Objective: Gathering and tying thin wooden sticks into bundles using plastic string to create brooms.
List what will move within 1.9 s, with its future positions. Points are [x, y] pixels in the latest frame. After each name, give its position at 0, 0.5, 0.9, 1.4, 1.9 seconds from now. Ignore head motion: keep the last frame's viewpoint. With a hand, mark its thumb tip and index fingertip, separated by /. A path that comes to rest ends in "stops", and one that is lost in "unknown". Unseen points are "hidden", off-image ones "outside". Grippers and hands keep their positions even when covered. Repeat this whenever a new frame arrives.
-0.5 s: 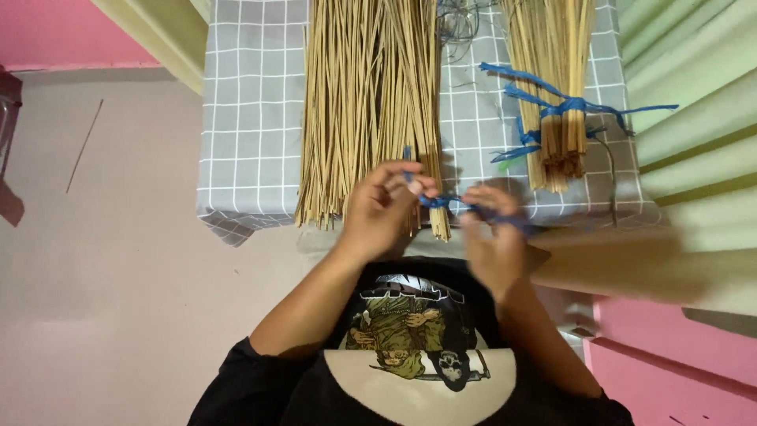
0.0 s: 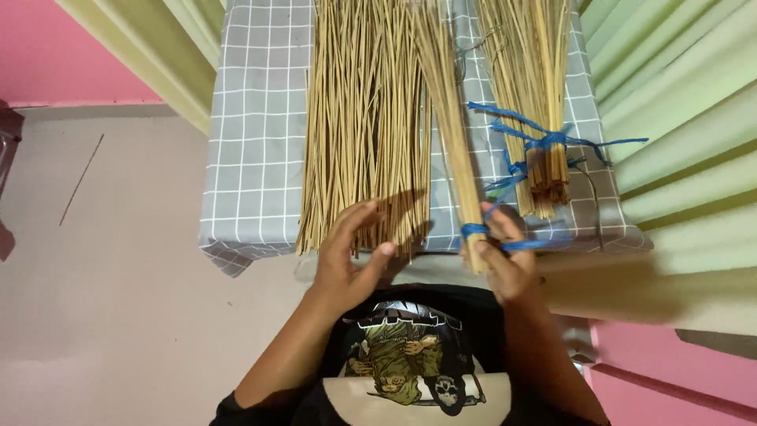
stick bundle tied with blue string: [453, 136] [542, 112] [503, 105] [528, 128] hidden
single thin wooden stick: hidden [486, 207] [479, 201] [416, 206] [412, 222]
left hand: [390, 245]/[380, 203] [373, 231]/[369, 199] [490, 272]/[504, 268] [441, 233]/[452, 213] [407, 220]/[420, 179]
right hand: [472, 248]/[481, 209] [555, 207]/[566, 166] [533, 190]/[535, 150] [626, 259]/[613, 224] unknown

